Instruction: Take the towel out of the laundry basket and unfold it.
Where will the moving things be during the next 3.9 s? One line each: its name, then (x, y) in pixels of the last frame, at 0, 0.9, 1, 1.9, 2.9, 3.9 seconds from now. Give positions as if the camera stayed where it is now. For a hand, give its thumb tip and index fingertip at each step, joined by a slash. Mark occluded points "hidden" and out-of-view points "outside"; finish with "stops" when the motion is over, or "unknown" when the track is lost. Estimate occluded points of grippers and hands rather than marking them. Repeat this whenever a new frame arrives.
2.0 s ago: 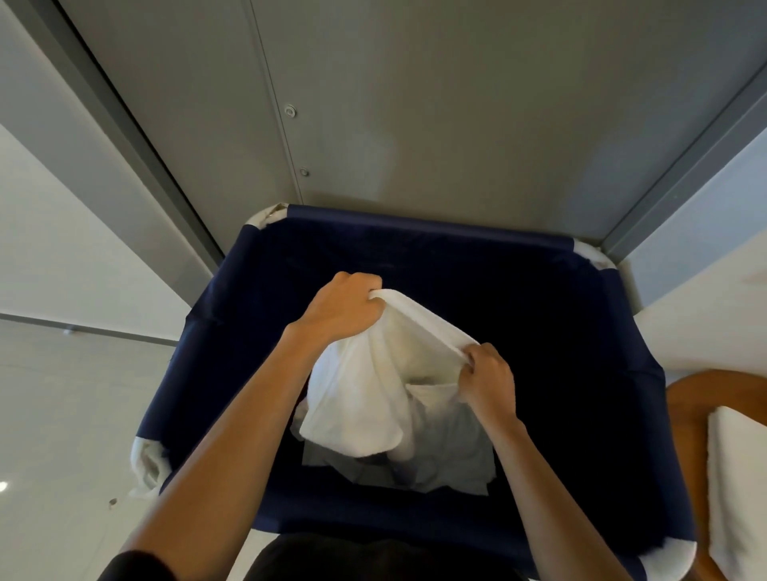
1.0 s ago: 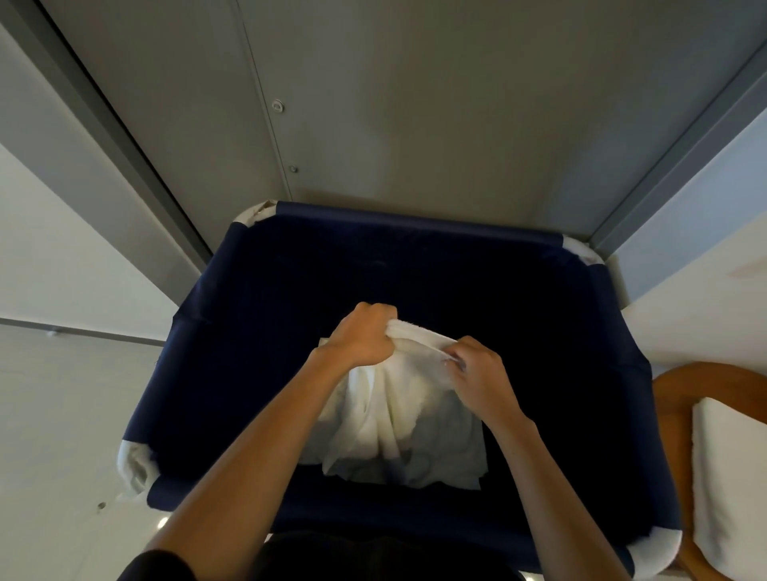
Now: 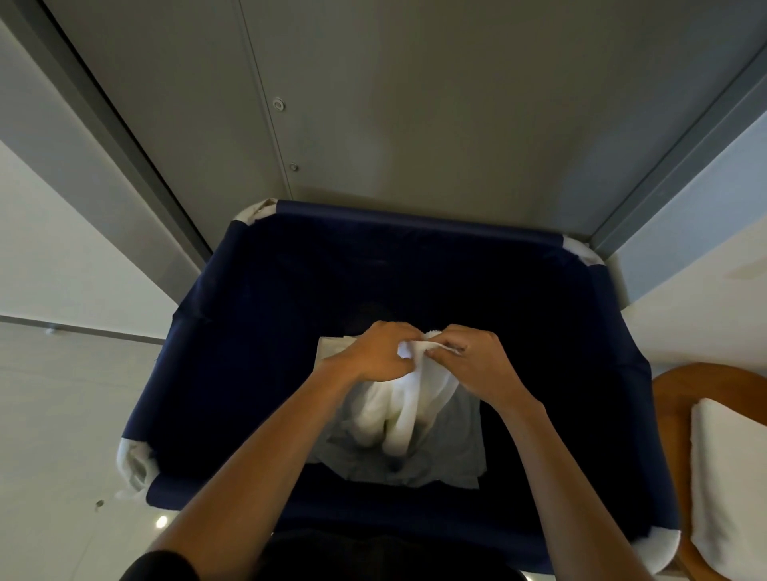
white towel: (401, 395) (399, 395) (399, 395) (415, 390) (423, 390) (415, 379)
left hand: (409, 359)/(425, 347) (395, 349)/(399, 356) (396, 354)/(403, 363) (408, 331)/(418, 335) (412, 348)/(408, 340) (394, 332)/(401, 334)
right hand: (427, 346)/(423, 343) (436, 361)/(438, 362) (437, 354)/(440, 356) (462, 344)/(463, 349) (457, 328)/(460, 336) (459, 322)/(454, 317)

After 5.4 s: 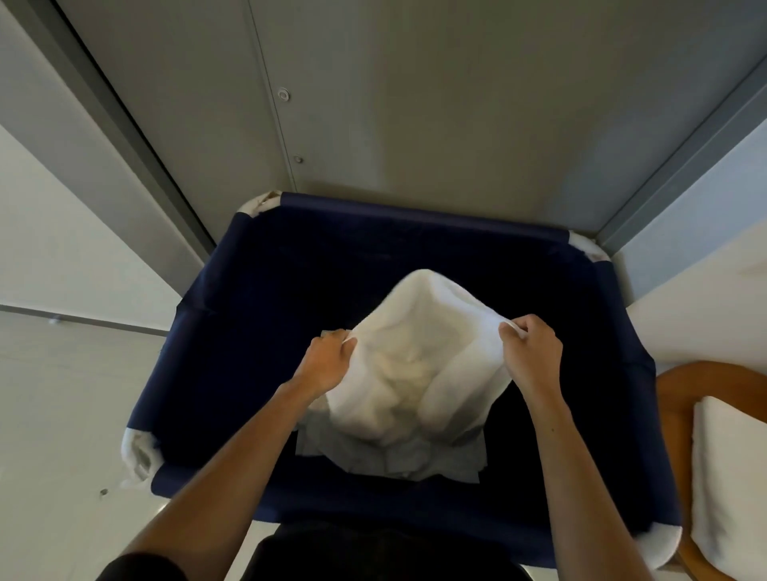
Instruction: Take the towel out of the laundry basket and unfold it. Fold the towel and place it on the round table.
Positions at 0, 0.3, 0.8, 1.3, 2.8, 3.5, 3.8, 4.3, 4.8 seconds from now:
white towel: (419, 357) (407, 386) (402, 392) (394, 397) (409, 360) (399, 345) (404, 363) (449, 367) (677, 393)
left hand: (350, 335)/(347, 351) (391, 327)/(385, 345) (406, 341)/(410, 348) (404, 341)/(407, 348) (310, 286)/(308, 280) (307, 292)/(298, 271) (310, 295)/(313, 260) (373, 255)/(381, 242) (587, 219)/(598, 219)
right hand: (508, 326)/(507, 333) (461, 332)/(458, 339) (438, 328)/(437, 336) (399, 356)/(418, 351) (518, 328)/(516, 320) (519, 312)/(523, 299) (504, 347)/(547, 313) (605, 358)/(627, 345) outside

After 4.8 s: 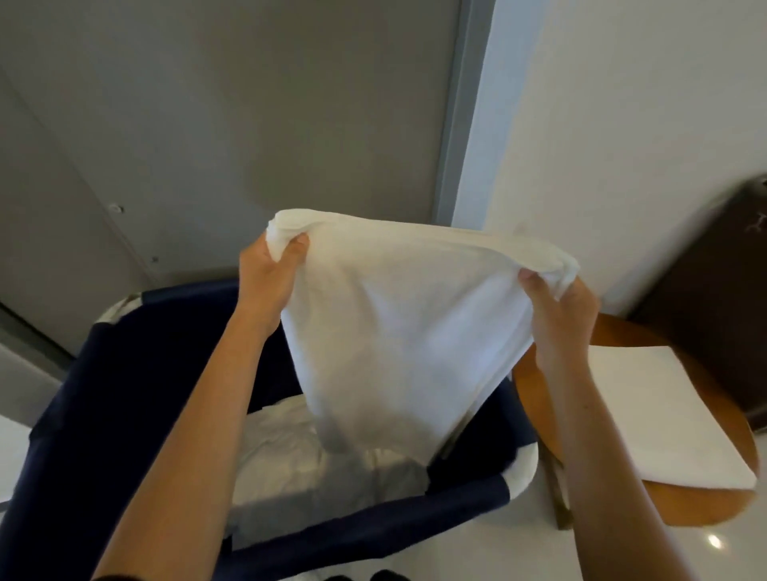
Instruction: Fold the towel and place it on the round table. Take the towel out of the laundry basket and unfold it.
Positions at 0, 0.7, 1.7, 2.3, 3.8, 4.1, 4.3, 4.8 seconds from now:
white towel: (401, 323) (578, 261) (759, 162) (765, 257) (624, 408) (612, 399) stops
left hand: (302, 232)/(304, 230) (575, 84)/(581, 91) (764, 41)/(766, 38) outside (604, 357)/(604, 355) (642, 379)/(645, 381) (668, 416)/(664, 419) (686, 531)/(683, 536)
right hand: (525, 269)/(528, 269) outside outside outside (723, 344)/(714, 345) (720, 365)/(711, 367) (722, 387)/(711, 393) (704, 448)/(694, 452)

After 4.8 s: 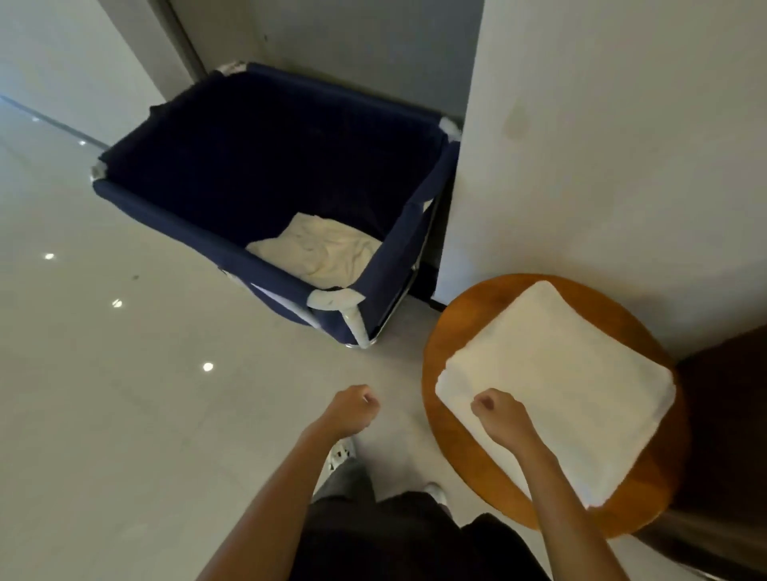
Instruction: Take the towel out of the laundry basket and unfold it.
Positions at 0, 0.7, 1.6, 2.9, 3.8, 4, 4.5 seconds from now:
white towel: (318, 252) (318, 252) (318, 252) (318, 252) (277, 206) (256, 180) (235, 147)
left hand: (374, 403)/(375, 408) (168, 384)/(175, 387) (189, 219)/(194, 226) (268, 270)/(265, 275) (251, 225)/(263, 223) (242, 203)/(255, 199) (224, 108)/(227, 109)
right hand: (476, 399)/(474, 402) (257, 355)/(265, 357) (258, 221)/(259, 228) (297, 280)/(313, 284) (264, 219)/(264, 219) (246, 185)/(244, 183) (231, 120)/(247, 105)

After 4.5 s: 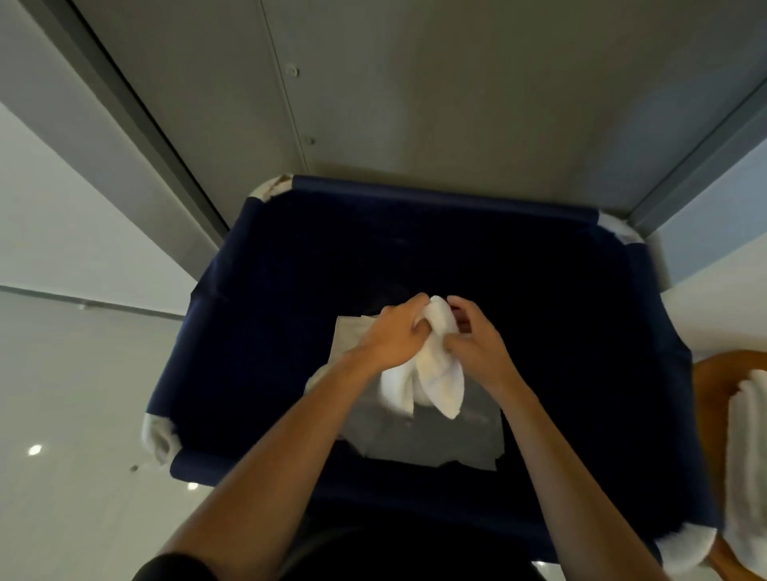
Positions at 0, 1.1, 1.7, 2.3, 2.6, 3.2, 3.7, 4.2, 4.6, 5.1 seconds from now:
white towel: (425, 359) (409, 350) (430, 335) (427, 366) (430, 360) (443, 329) (424, 356) (437, 347) (434, 364) (433, 362)
left hand: (422, 320)/(426, 320) (405, 322)/(401, 335) (391, 345)/(403, 323) (449, 298)/(447, 300) (413, 309)/(426, 294) (400, 288)/(400, 294) (453, 276)/(455, 279) (417, 332)/(405, 338) (468, 285)/(467, 296) (431, 338)/(436, 329)
right hand: (442, 337)/(444, 300) (445, 334)/(451, 275) (451, 298)/(454, 289) (421, 319)/(429, 287) (449, 306)/(442, 306) (502, 280)/(493, 274) (439, 302)/(443, 262) (478, 281)/(477, 283) (463, 317)/(467, 284) (478, 290)/(476, 287)

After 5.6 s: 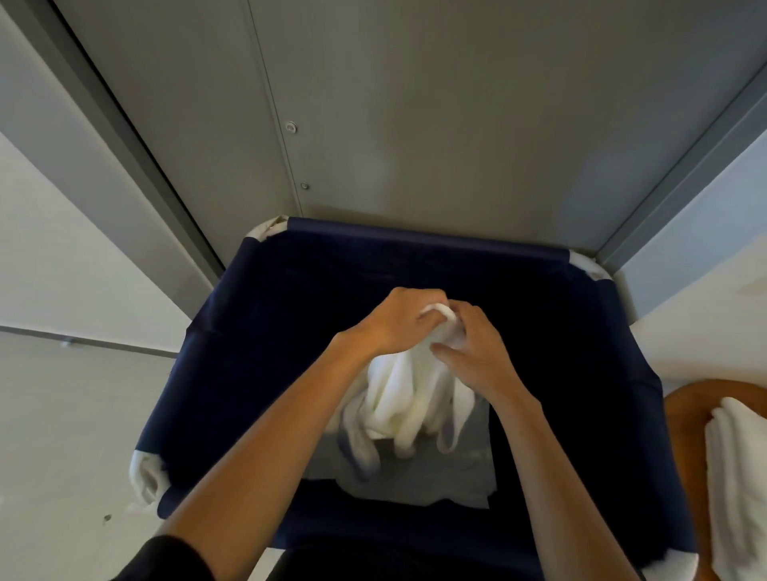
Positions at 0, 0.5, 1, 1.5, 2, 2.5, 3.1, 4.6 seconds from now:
white towel: (410, 389) (419, 365) (411, 358) (416, 374) (415, 376) (412, 388) (414, 376) (394, 369)
left hand: (434, 310)/(443, 322) (387, 351)/(391, 353) (365, 269)/(376, 270) (417, 307)/(414, 311) (404, 297)/(418, 303) (407, 310)/(429, 288) (435, 304)/(424, 305) (441, 293)/(405, 296)
right hand: (434, 339)/(436, 313) (463, 297)/(452, 290) (470, 307)/(467, 306) (443, 296)/(432, 292) (454, 315)/(447, 318) (434, 324)/(428, 324) (452, 300)/(442, 299) (415, 370)/(421, 363)

